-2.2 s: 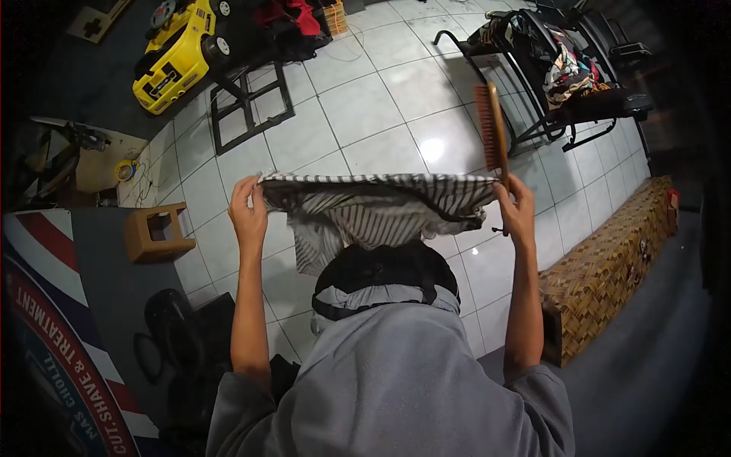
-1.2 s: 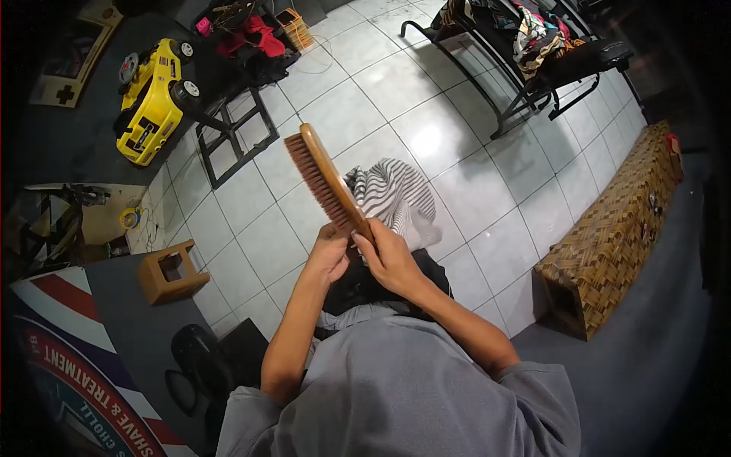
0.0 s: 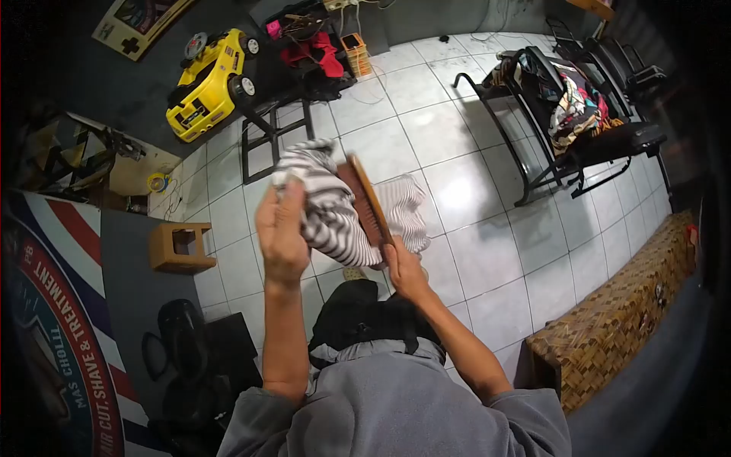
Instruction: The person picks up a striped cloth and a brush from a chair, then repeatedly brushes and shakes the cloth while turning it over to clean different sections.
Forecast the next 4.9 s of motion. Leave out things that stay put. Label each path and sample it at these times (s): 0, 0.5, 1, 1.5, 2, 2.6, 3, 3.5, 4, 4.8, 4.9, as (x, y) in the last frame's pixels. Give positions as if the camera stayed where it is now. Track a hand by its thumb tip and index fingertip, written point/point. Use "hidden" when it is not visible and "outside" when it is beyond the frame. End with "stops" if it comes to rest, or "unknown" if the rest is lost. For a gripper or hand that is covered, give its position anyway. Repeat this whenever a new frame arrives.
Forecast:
black-and-white striped cloth: (337, 211) (306, 220) (256, 215) (246, 209) (257, 241) (201, 234) (230, 237) (173, 221) (159, 214) stops
wooden hand brush: (368, 206) (421, 210) (408, 273) (319, 193) (405, 241) (411, 285) (295, 185) (383, 243) (362, 249) (379, 245) (385, 245)
left hand: (292, 187)/(313, 168) (237, 179)/(259, 166) (194, 203)/(206, 190) (253, 206)/(251, 206) (252, 234)/(222, 183) (176, 216)/(168, 201) (214, 193)/(209, 183) (155, 193)/(155, 189) (131, 178)/(129, 180) (137, 169)/(135, 172) (136, 168)/(133, 169)
right hand: (389, 247)/(387, 243) (427, 251)/(414, 265) (412, 281)/(419, 288) (334, 243)/(328, 245) (417, 262)/(416, 279) (414, 287)/(424, 295) (324, 236)/(330, 254) (392, 255)/(400, 260) (375, 260)/(382, 266) (384, 257)/(391, 255) (394, 254)/(403, 253)

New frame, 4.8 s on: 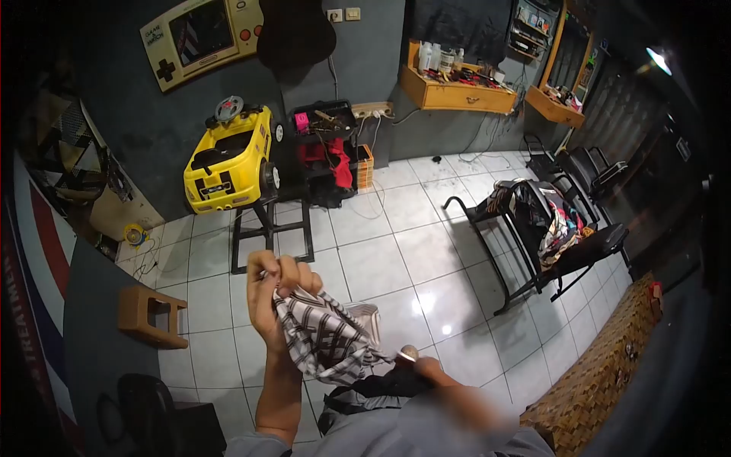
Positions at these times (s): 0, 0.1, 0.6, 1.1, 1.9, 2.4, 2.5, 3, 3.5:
black-and-white striped cloth: (326, 337) (328, 335) (392, 350) (397, 366) (391, 367) (400, 386) (403, 385) (399, 346) (424, 306)
wooden hand brush: (405, 358) (407, 357) (408, 334) (408, 299) (388, 302) (403, 342) (405, 346) (396, 365) (402, 269)
left hand: (279, 269)/(277, 272) (272, 265)/(268, 265) (378, 281)/(386, 280) (409, 300)/(429, 293) (402, 300)/(429, 301) (353, 360)/(386, 358) (364, 355)/(398, 353) (349, 262)/(371, 265) (400, 325)/(394, 283)
right hand: (412, 368)/(415, 365) (417, 365)/(423, 364) (389, 341)/(383, 342) (428, 319)/(424, 342) (417, 311)/(425, 338) (410, 360)/(422, 359) (414, 348)/(426, 351) (390, 363)/(395, 366) (411, 336)/(399, 341)

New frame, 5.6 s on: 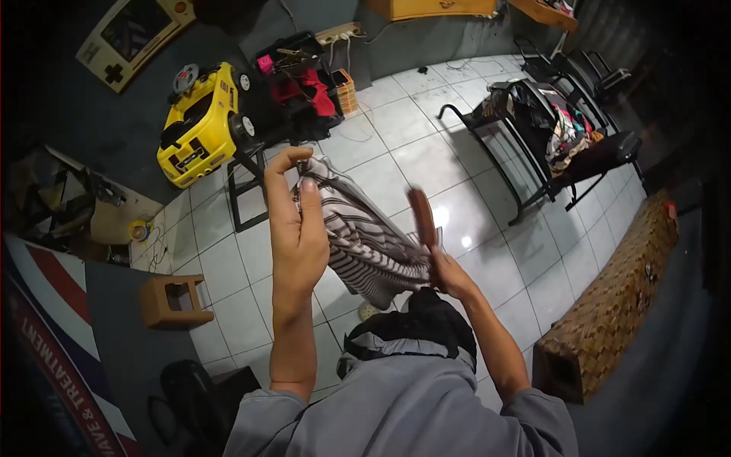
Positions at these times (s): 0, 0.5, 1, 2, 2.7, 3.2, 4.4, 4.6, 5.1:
black-and-white striped cloth: (365, 242) (356, 245) (354, 246) (333, 240) (337, 253) (355, 262) (363, 258) (367, 253) (373, 247)
wooden hand brush: (425, 225) (411, 281) (346, 219) (399, 283) (366, 272) (375, 217) (412, 291) (398, 243) (416, 294)
left hand: (304, 180)/(312, 163) (291, 196)/(302, 166) (304, 202)/(311, 164) (286, 208)/(234, 161) (288, 203)/(258, 170) (313, 196)/(312, 186) (328, 204)/(335, 188) (337, 199)/(344, 190) (331, 170)/(340, 166)
right hand: (435, 251)/(427, 266) (421, 296)/(420, 293) (384, 271)/(381, 263) (415, 297)/(418, 295) (387, 288)/(390, 284) (396, 266)/(394, 267) (423, 301)/(431, 306) (416, 272)/(421, 278) (423, 300)/(430, 298)

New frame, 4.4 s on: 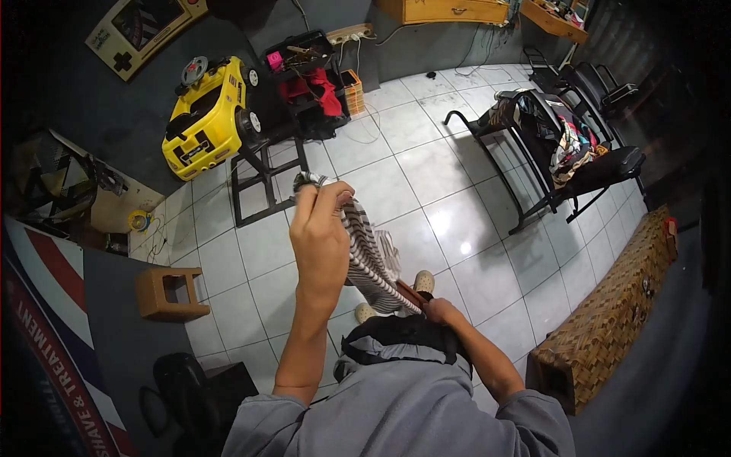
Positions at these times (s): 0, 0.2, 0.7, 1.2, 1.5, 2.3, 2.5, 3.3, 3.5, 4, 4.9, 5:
black-and-white striped cloth: (368, 260) (373, 256) (380, 250) (387, 239) (397, 239) (429, 199) (430, 184) (424, 161) (429, 164) (411, 176) (394, 168) (392, 172)
wooden hand brush: (411, 295) (400, 247) (415, 299) (388, 248) (425, 277) (427, 238) (416, 186) (414, 203) (396, 229) (434, 196) (391, 257) (390, 265)
left hand: (335, 205)/(344, 190) (346, 201)/(353, 192) (342, 171)/(351, 168) (364, 152)/(361, 161) (329, 154)/(336, 152) (362, 153)/(342, 127) (367, 144)/(339, 122) (374, 135)/(337, 120) (369, 134)/(328, 123) (341, 147)/(305, 143) (307, 128)/(264, 123) (298, 136)/(254, 131)
right hand: (422, 306)/(429, 311) (417, 276)/(421, 282) (421, 305)/(428, 303) (410, 282)/(409, 278) (434, 292)/(438, 295) (441, 260)/(443, 262) (440, 233)/(436, 235) (429, 247)/(424, 238) (423, 260)/(421, 253) (419, 245)/(421, 240) (426, 256)/(426, 247) (427, 268)/(427, 260)

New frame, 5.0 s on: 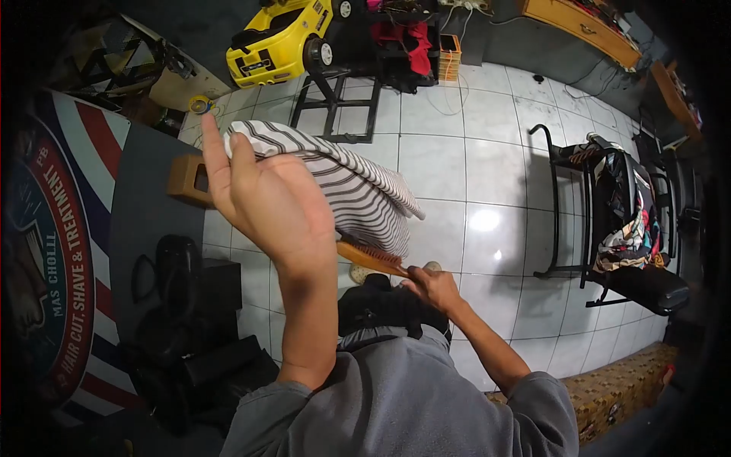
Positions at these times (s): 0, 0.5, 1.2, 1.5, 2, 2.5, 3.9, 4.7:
black-and-white striped cloth: (354, 192) (312, 194) (315, 200) (282, 210) (260, 226) (256, 239) (283, 280) (335, 276)
wooden hand brush: (372, 257) (415, 247) (371, 226) (388, 266) (349, 239) (354, 259) (405, 216) (396, 215)
left hand: (239, 133)/(217, 111) (204, 167)/(186, 137) (281, 172)/(299, 125) (205, 172)/(231, 132) (215, 162)/(222, 143) (180, 206)/(256, 179) (152, 323)/(230, 301) (233, 256)/(290, 251)
right hand: (406, 280)/(410, 272) (415, 253)/(419, 249) (411, 237)/(412, 229) (421, 259)/(428, 257) (389, 243)/(396, 236) (389, 249)/(407, 236) (424, 243)/(429, 270) (411, 247)/(421, 258)

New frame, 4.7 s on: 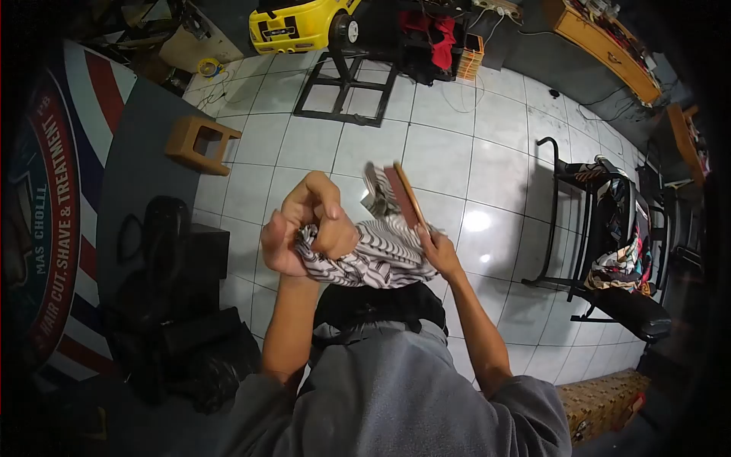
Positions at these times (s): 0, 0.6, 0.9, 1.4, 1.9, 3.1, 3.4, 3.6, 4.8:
black-and-white striped cloth: (375, 251) (376, 232) (390, 244) (375, 231) (361, 209) (368, 250) (356, 192) (388, 187) (376, 229)
wooden hand brush: (407, 201) (418, 185) (462, 204) (435, 194) (421, 232) (434, 224) (580, 225) (442, 253) (505, 211)
left hand: (260, 216)/(325, 219) (363, 189)/(374, 171) (389, 254)/(396, 228) (363, 219)/(376, 214) (354, 203)/(366, 194) (299, 214)/(312, 199) (280, 140)/(268, 108) (316, 228)/(319, 216) (311, 178)/(317, 155)
right hand: (419, 235)/(425, 247) (379, 252)/(380, 246) (401, 248)/(397, 244) (386, 253)/(393, 239) (370, 232)/(378, 211) (450, 271)/(454, 258) (527, 229)/(537, 219) (455, 274)/(455, 269) (493, 257)/(494, 251)

